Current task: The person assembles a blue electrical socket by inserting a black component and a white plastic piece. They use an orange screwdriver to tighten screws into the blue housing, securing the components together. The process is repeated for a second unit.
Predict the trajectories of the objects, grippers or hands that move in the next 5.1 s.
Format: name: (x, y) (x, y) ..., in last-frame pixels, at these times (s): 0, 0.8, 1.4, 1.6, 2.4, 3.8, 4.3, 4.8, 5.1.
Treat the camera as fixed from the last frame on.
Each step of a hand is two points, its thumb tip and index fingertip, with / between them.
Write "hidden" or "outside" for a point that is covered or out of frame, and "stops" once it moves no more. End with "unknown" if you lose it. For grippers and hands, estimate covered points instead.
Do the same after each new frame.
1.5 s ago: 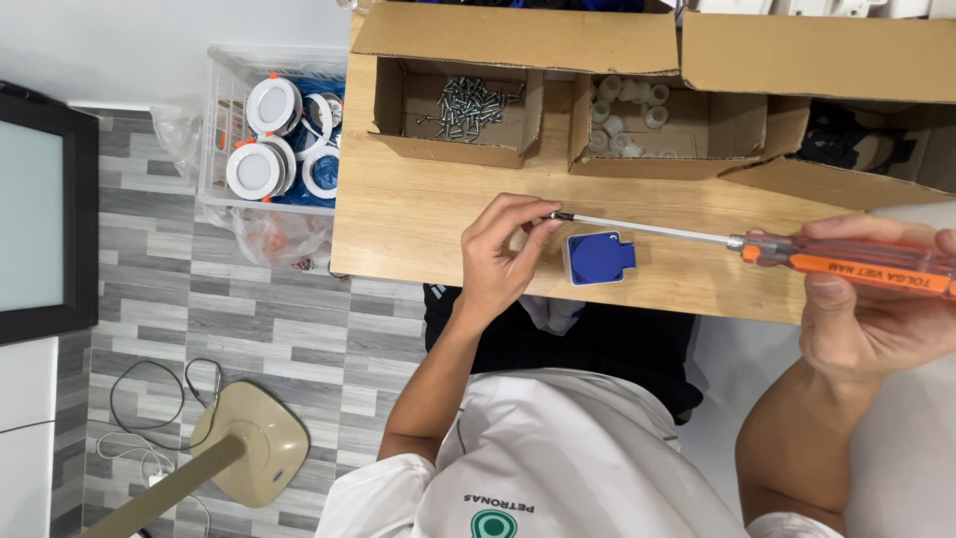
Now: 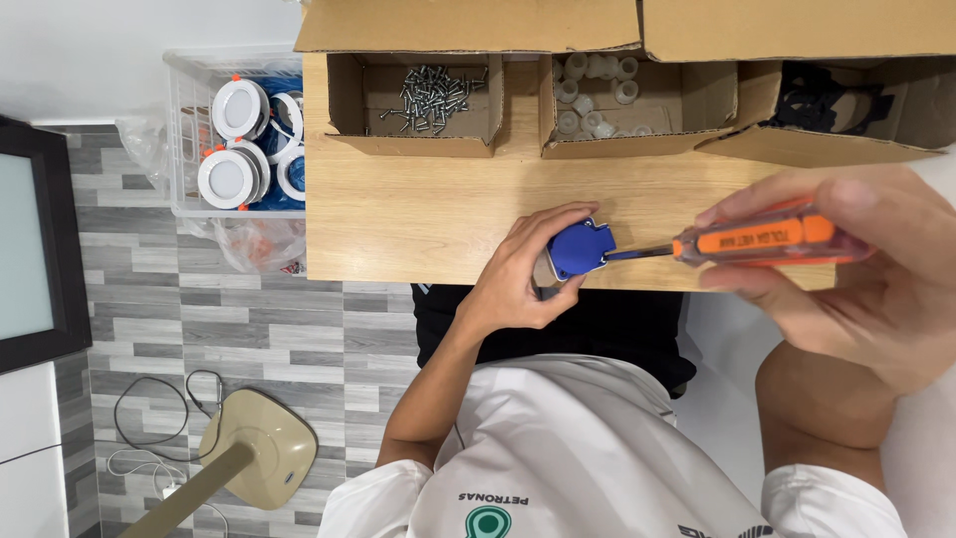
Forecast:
orange-handled screwdriver: (732, 244) (734, 248) (744, 249) (742, 252) (736, 272) (731, 279) (717, 265) stops
right hand: (713, 287)/(836, 186) (713, 296)/(785, 179) (763, 282)/(780, 200) (701, 302)/(752, 217) (691, 318)/(755, 228) (776, 286)/(739, 262) (695, 310)/(738, 229) (649, 305)/(750, 220) (737, 301)/(765, 240)

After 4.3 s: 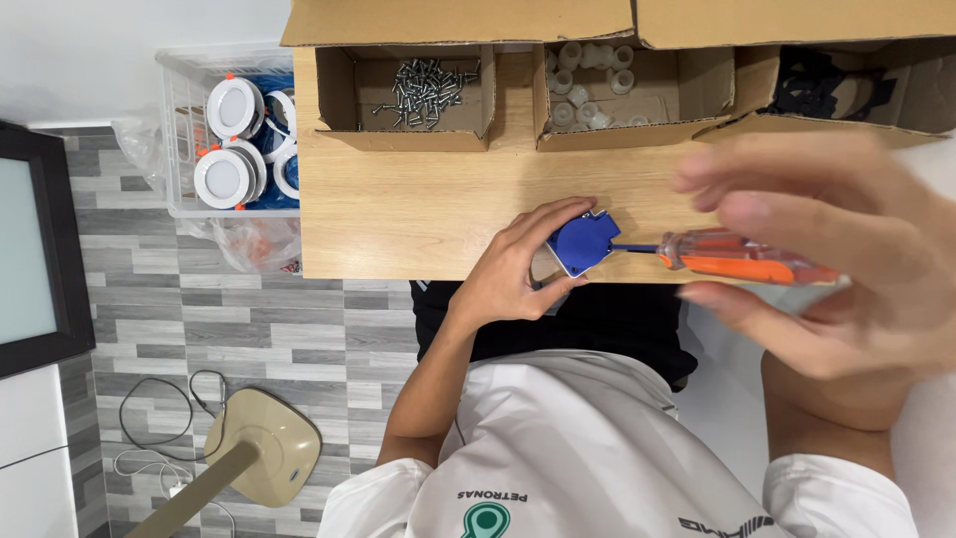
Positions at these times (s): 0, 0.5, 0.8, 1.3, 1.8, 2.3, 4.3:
orange-handled screwdriver: (714, 254) (714, 252) (713, 258) (703, 241) (703, 248) (702, 245) (823, 230)
left hand: (591, 285)/(592, 213) (592, 285)/(593, 212) (592, 284)/(592, 212) (592, 285)/(592, 213) (593, 285)/(593, 213) (595, 287)/(592, 212) (603, 261)/(565, 201)
right hand: (693, 300)/(735, 216) (646, 296)/(747, 206) (735, 291)/(762, 226) (675, 289)/(744, 203) (661, 293)/(744, 211) (704, 292)/(744, 221) (789, 236)/(784, 247)

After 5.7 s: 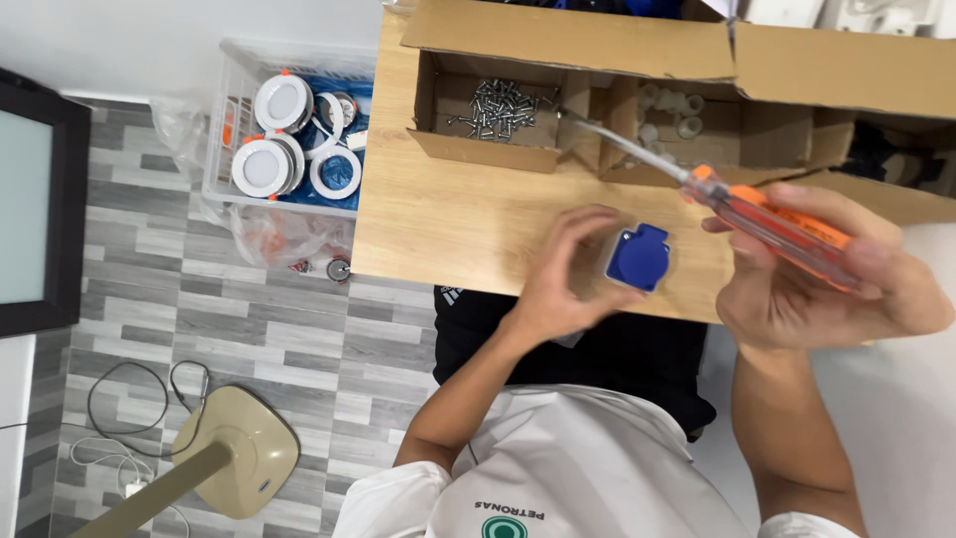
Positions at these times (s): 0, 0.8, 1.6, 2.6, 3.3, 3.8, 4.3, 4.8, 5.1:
orange-handled screwdriver: (735, 205) (803, 422) (796, 423) (847, 308) (820, 318) (817, 313) (825, 329) (799, 334) (788, 340)
small silver screw: (560, 112) (569, 346) (581, 377) (662, 313) (661, 309) (667, 312) (676, 321) (659, 336) (660, 348)
left hand: (641, 309)/(618, 229) (568, 347)/(568, 325) (569, 365)/(573, 358) (487, 271)/(507, 250) (542, 251)/(549, 242) (526, 253)/(546, 244) (520, 259)/(523, 245) (507, 303)/(504, 295) (605, 386)/(601, 341)
right hand: (756, 230)/(870, 261) (869, 474)/outside (839, 458)/(947, 461) (874, 325)/outside (838, 346)/(953, 286) (779, 349)/(940, 266) (825, 356)/(947, 309) (767, 346)/(914, 313) (799, 355)/(863, 316)

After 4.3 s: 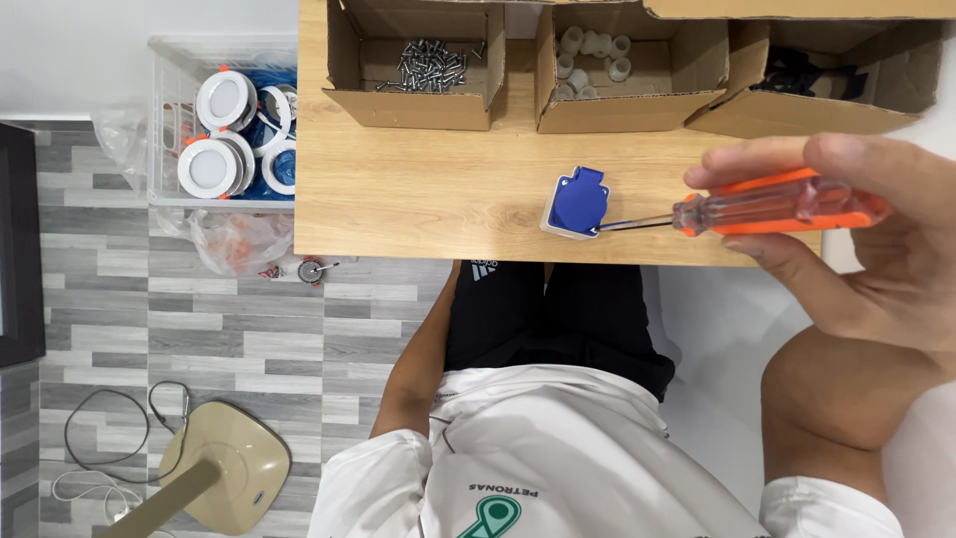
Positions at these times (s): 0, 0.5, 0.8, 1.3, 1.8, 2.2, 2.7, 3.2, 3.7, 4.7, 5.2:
orange-handled screwdriver: (735, 211) (711, 220) (703, 230) (699, 235) (706, 226) (683, 230) (687, 225) (695, 246) (666, 237) (670, 240) (661, 241)
small silver screw: (595, 230) (579, 247) (583, 261) (591, 257) (597, 272) (595, 277) (609, 285) (624, 291) (604, 248) (599, 219) (601, 221)
left hand: (485, 234)/(488, 222) (476, 279)/(472, 271) (555, 328)/(545, 281) (572, 259)/(596, 206) (577, 262)/(591, 205) (579, 261)/(590, 202) (583, 265)/(590, 203) (586, 263)/(591, 203) (579, 258)/(588, 202) stops
right hand: (747, 249)/(829, 148) (692, 248)/(800, 159) (722, 251)/(761, 181) (651, 276)/(729, 179) (696, 260)/(770, 160) (648, 249)/(728, 176) (660, 260)/(726, 172) (707, 260)/(727, 197) (635, 283)/(700, 218) (728, 243)/(695, 244) (634, 263)/(690, 229)

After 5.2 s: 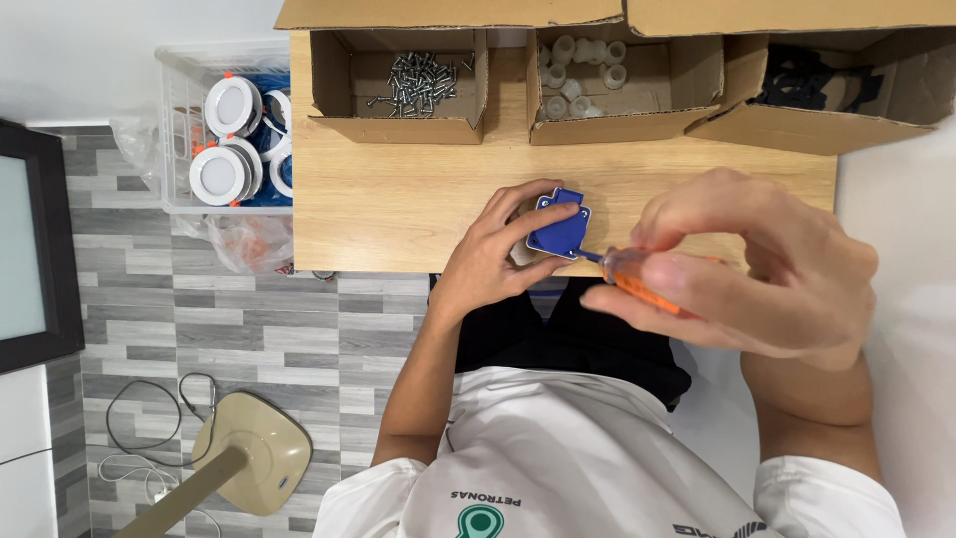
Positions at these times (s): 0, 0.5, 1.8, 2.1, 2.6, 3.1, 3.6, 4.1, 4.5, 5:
orange-handled screwdriver: (632, 275) (647, 266) (649, 271) (656, 266) (656, 271) (652, 263) (649, 256) (644, 258) (645, 265) (666, 251)
small silver screw: (572, 253) (571, 251) (568, 251) (571, 251) (572, 253) (573, 253) (573, 250) (574, 253) (571, 247) (559, 232)
right hand: (608, 294)/(658, 266) (680, 272)/(669, 284) (698, 272)/(688, 252) (622, 310)/(697, 252) (690, 283)/(689, 250) (690, 286)/(676, 259) (629, 291)/(672, 264) (633, 291)/(689, 267) (627, 313)/(688, 240) (689, 287)/(673, 231)

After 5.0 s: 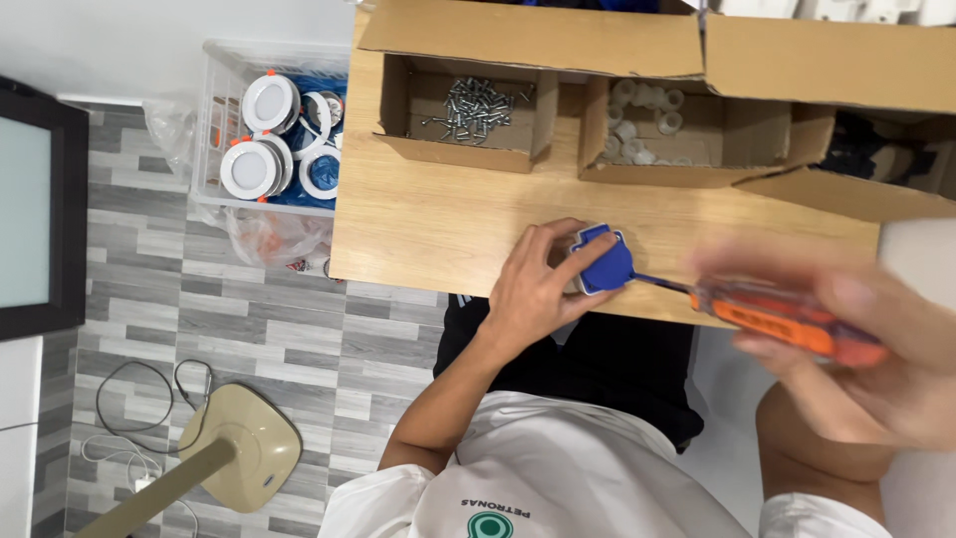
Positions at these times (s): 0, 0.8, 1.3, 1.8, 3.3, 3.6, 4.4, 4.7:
orange-handled screwdriver: (742, 308) (794, 305) (678, 128) (584, 88) (765, 326) (767, 337) (592, 357) (524, 375)
small silver screw: hidden hidden hidden hidden (559, 295) (565, 315) (574, 370) (580, 399)
left hand: (624, 293)/(614, 244) (619, 294)/(614, 244) (614, 295)/(628, 247) (610, 286)/(626, 244) (564, 311)/(556, 300) (569, 332)/(562, 323) (601, 389)/(606, 327) (570, 414)/(551, 388)
right hand: (758, 344)/(761, 292) (718, 339)/(703, 238) (685, 160)/(741, 124) (586, 122)/(631, 78) (836, 355)/(908, 341) (820, 361)/(899, 353) (585, 396)/(601, 328) (603, 319)/(638, 243)

